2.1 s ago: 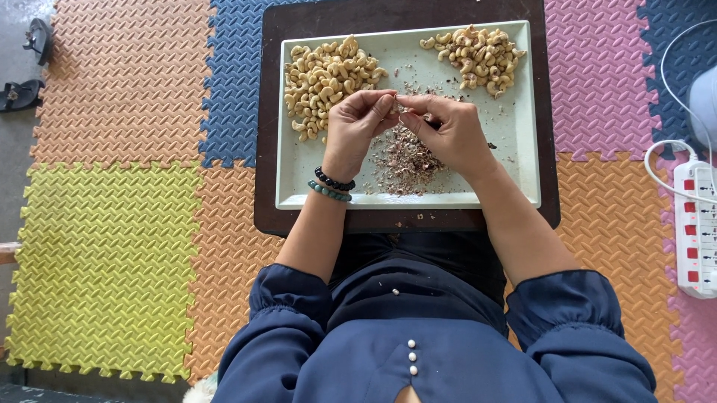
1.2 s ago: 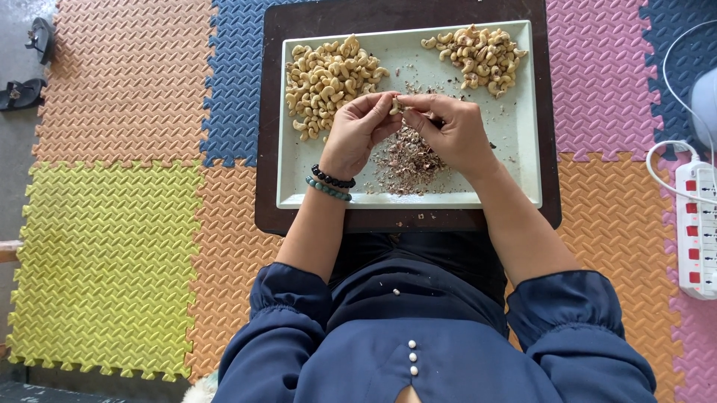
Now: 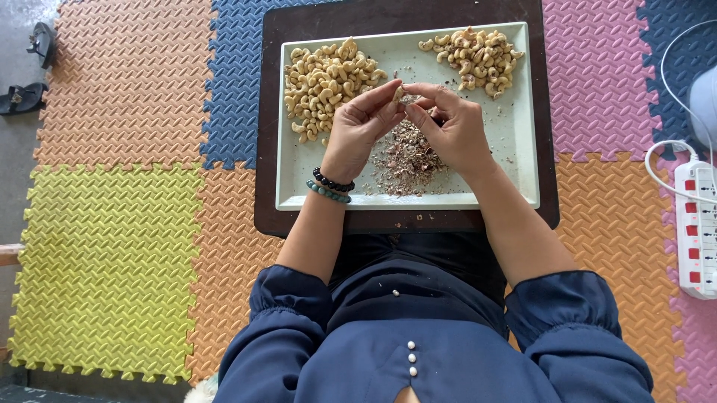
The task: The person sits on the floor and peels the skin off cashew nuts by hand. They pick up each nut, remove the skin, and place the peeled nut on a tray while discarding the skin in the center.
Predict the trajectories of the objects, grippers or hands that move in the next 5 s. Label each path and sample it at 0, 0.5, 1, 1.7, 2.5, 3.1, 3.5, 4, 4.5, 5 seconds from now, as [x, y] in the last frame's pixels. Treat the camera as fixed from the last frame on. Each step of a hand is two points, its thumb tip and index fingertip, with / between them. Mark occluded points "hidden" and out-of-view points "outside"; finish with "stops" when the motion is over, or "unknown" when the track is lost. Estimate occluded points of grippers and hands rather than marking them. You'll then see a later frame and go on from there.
left hand: [397, 106]/[397, 81] [400, 108]/[394, 83] [400, 109]/[394, 86] [403, 111]/[397, 88] [401, 107]/[398, 86] [401, 109]/[397, 92] [403, 110]/[398, 89] [401, 111]/[399, 95] [405, 112]/[400, 93] [400, 113]/[397, 77]

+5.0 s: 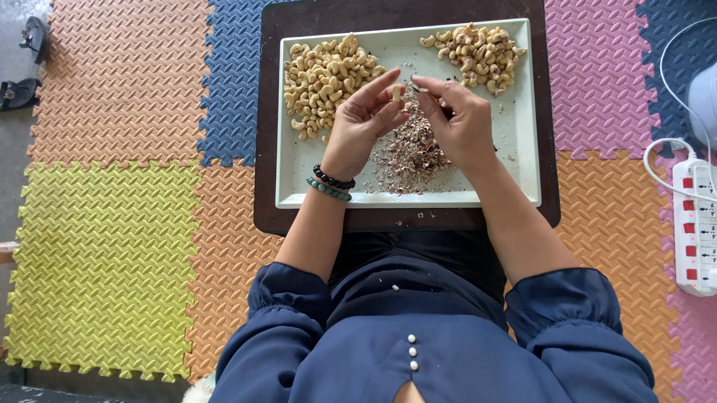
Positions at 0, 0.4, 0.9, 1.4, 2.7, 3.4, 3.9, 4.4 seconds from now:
small black-handled knife: [450, 114] [445, 121] [448, 117] [538, 94] [453, 127] stops
left hand: [399, 109]/[396, 73] [389, 96]/[390, 85] [400, 100]/[394, 97] [394, 111]/[395, 98] [413, 114]/[410, 90] stops
right hand: [418, 98]/[415, 78] [406, 106]/[403, 93] [412, 99]/[406, 89] [488, 85]/[490, 49] [418, 112]/[414, 95] [412, 115]/[409, 104] [417, 112]/[412, 107] [412, 112]/[412, 96]

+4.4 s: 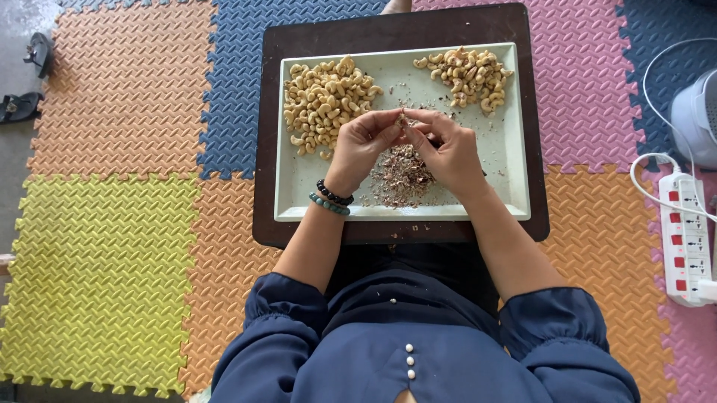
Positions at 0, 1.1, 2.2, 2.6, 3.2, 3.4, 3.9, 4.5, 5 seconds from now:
right hand: [403, 130]/[403, 114] [403, 125]/[399, 114] [406, 130]/[403, 112] [409, 118]/[404, 112] [411, 116]/[408, 105] [403, 126]/[403, 107] [404, 126]/[406, 107] stops

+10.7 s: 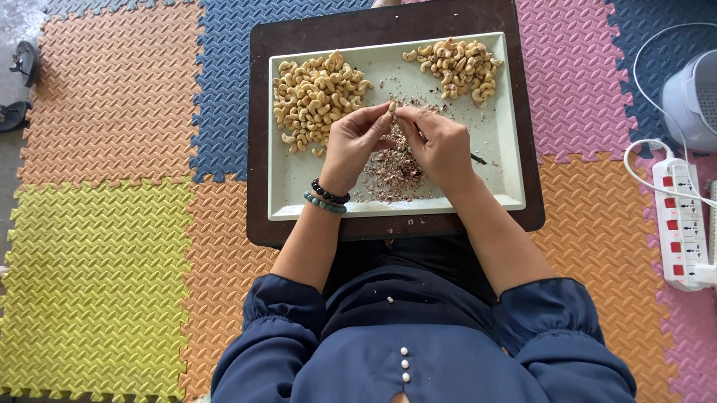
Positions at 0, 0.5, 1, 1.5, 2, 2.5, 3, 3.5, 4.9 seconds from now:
small black-handled knife: [436, 138] [430, 133] [436, 136] [435, 127] [522, 82] [529, 116] [443, 121] [432, 124] [434, 132]
cashew nut: hidden hidden hidden hidden hidden hidden [404, 119] hidden [391, 106]
left hand: [391, 116]/[392, 103] [387, 112]/[387, 97] [392, 117]/[392, 105] [383, 115]/[386, 93] [333, 97]/[309, 83] [390, 118]/[390, 94] [399, 120]/[405, 108] [388, 123]/[384, 96] [388, 111]/[389, 93]
right hand: [398, 117]/[395, 111] [397, 120]/[395, 108] [398, 115]/[393, 107] [412, 108]/[408, 93] [503, 70]/[528, 27] [478, 99]/[493, 54] [404, 130]/[405, 81] [407, 110]/[404, 88] [401, 118]/[394, 107]

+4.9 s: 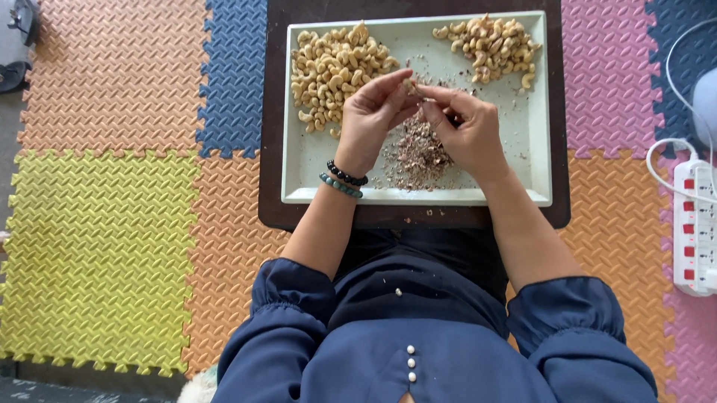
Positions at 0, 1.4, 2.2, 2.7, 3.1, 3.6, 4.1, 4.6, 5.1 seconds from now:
left hand: [406, 91]/[408, 72] [412, 100]/[414, 80] [401, 90]/[406, 77] [414, 102]/[410, 74] stops

